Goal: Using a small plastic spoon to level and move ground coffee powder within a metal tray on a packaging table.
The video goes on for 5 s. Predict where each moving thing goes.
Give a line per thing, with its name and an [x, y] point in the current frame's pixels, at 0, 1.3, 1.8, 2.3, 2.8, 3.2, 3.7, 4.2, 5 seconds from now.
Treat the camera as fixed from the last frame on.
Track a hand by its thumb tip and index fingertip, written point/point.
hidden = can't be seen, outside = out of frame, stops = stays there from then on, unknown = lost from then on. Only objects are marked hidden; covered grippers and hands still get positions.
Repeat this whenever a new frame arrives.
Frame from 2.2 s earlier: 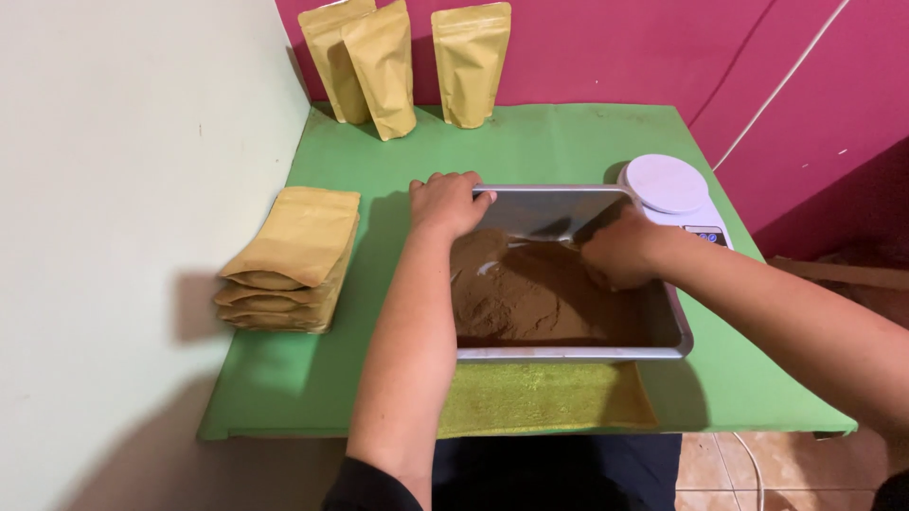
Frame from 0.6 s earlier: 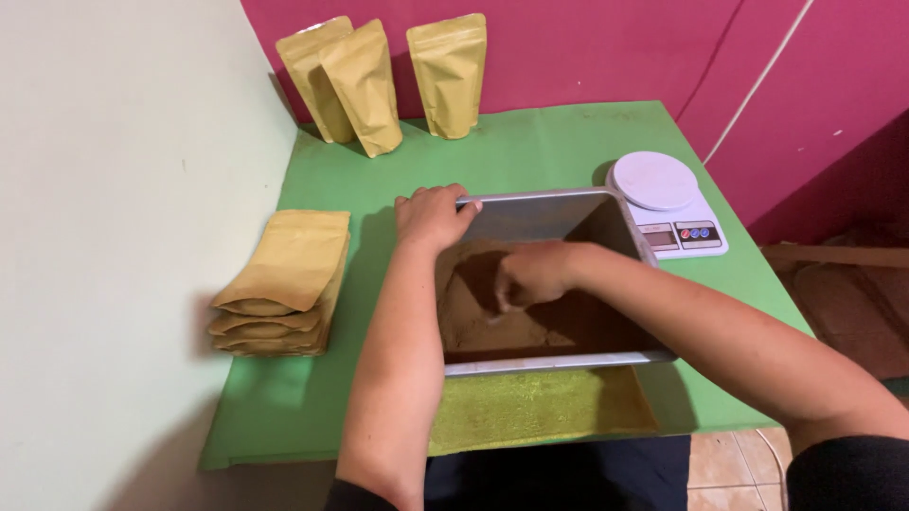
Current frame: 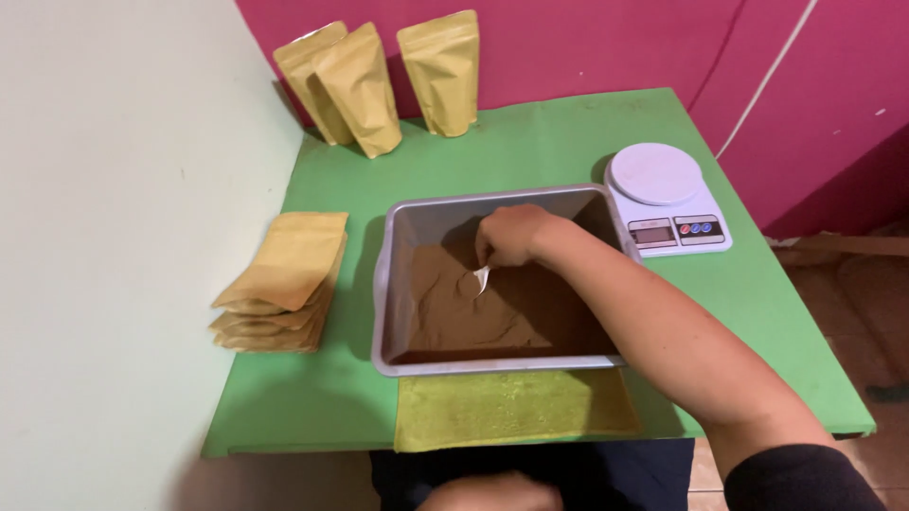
small white plastic spoon: [483, 274] [495, 230] [467, 226] [438, 257] [447, 223] [469, 255] [441, 267] [482, 255] [502, 265]
right hand: [490, 263]/[482, 262] [511, 220]/[509, 222] [490, 223]/[489, 224] [463, 235]/[453, 241] [470, 224]/[466, 228] [490, 237]/[488, 240] [455, 268]/[446, 272] [494, 245]/[489, 249] [646, 262]/[642, 228]

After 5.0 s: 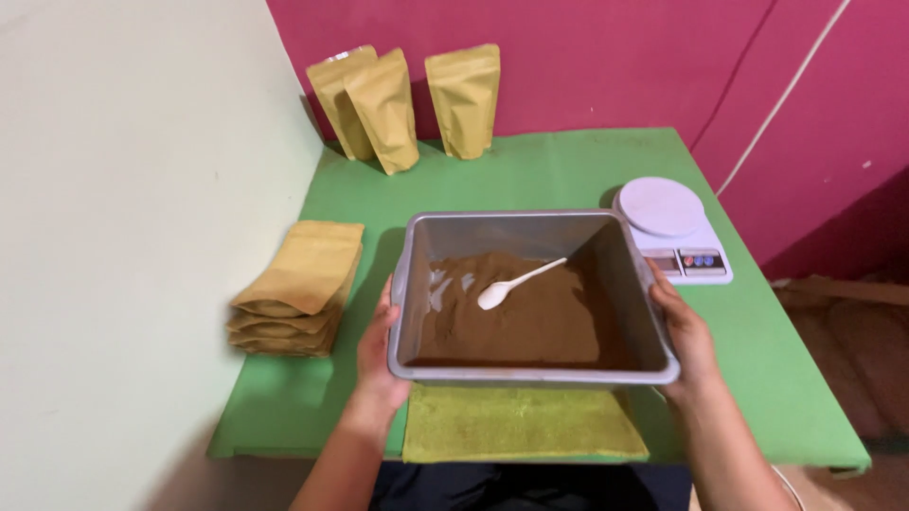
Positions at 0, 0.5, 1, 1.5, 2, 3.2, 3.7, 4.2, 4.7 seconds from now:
small white plastic spoon: [520, 281] [520, 281] [520, 281] [510, 287] [561, 243] [521, 286] [494, 303] [491, 309] [552, 289]
left hand: [391, 312]/[392, 277] [408, 339]/[397, 284] [472, 227]/[455, 188] [493, 202]/[475, 193] [492, 196]/[478, 201] stops
right hand: [652, 290]/[647, 258] [651, 302]/[651, 257] [542, 261]/[533, 255] [542, 268]/[543, 268] [589, 230]/[590, 235] [544, 280]/[532, 279] [521, 293]/[522, 296] [507, 297]/[498, 306] [558, 278]/[555, 285]

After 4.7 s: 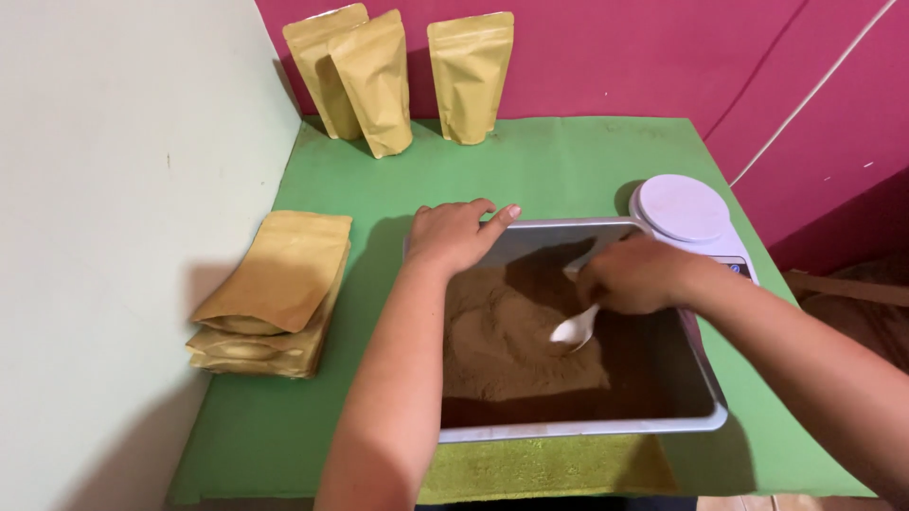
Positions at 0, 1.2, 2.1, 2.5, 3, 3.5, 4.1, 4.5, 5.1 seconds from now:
small white plastic spoon: [585, 318] [527, 302] [603, 328] [568, 352] [519, 306] [518, 290] [496, 304] [475, 306] [471, 327]
right hand: [585, 300]/[579, 305] [547, 297]/[548, 302] [614, 319]/[608, 321] [581, 334]/[581, 331] [542, 298]/[536, 290] [538, 298]/[531, 280] [523, 298]/[507, 290] [500, 311]/[492, 301] [490, 312]/[485, 310]

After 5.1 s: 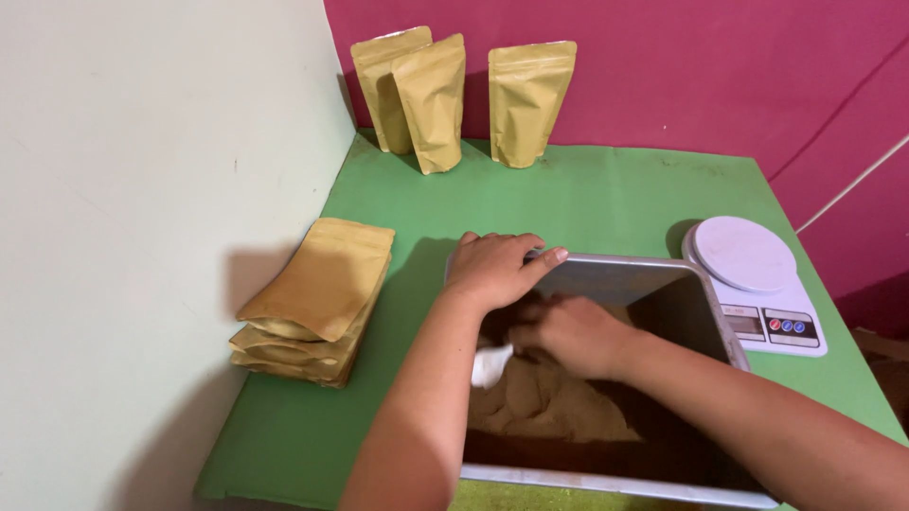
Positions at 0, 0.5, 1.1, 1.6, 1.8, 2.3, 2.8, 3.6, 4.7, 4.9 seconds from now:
gray rectangular tray: [594, 372] [593, 373] [591, 368] [590, 365] [585, 368] [587, 360] [596, 361] [587, 361] [593, 371] [579, 258]
small white plastic spoon: [501, 356] [499, 313] [519, 378] [539, 339] [577, 357] [616, 351] [616, 361] [607, 259] stops
left hand: [562, 251]/[543, 250] [563, 256]/[545, 254] [561, 252]/[536, 236] [560, 253]/[535, 239] [558, 251]/[536, 240] [556, 250]/[535, 245] [560, 250]/[537, 251] [554, 263]/[537, 248] [443, 376]/[423, 320] [452, 255]/[443, 215]
right hand: [523, 344]/[517, 341] [531, 319]/[530, 311] [567, 394]/[550, 383] [583, 355]/[553, 338] [620, 357]/[614, 356] [657, 357]/[646, 351] [666, 367]/[679, 373] [647, 363]/[655, 356] [778, 467]/[768, 363] [720, 305]/[752, 248]

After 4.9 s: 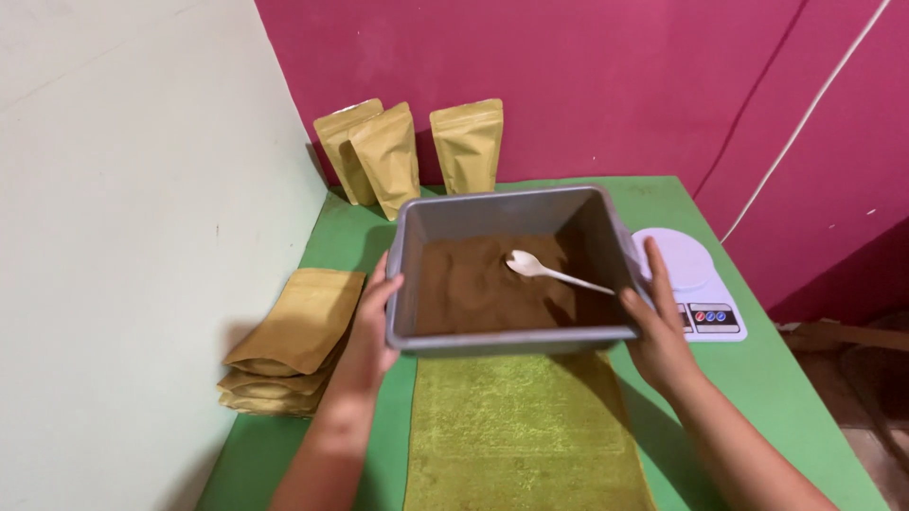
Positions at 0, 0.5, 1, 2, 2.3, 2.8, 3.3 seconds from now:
left hand: [404, 279]/[399, 248] [389, 296]/[365, 268] [447, 330]/[437, 298] [508, 382]/[505, 377] [504, 382]/[500, 375] [498, 379]/[496, 370] [494, 377]/[493, 368]

